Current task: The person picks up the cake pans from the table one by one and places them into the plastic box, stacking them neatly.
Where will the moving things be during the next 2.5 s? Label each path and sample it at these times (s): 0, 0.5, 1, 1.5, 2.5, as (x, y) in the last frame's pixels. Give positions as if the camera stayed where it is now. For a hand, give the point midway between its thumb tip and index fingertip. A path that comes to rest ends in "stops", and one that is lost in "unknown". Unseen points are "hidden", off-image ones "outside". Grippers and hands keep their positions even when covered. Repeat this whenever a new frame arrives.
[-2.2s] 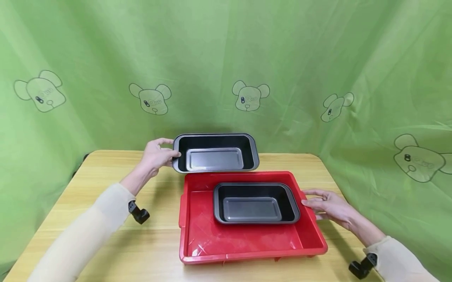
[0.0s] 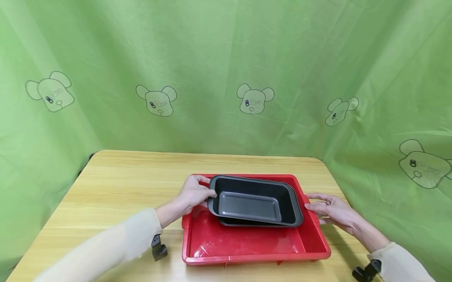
dark metal loaf pan: (252, 201) (258, 202) (260, 204) stops
left hand: (225, 187) (229, 188) (232, 192) (233, 193) (230, 197)

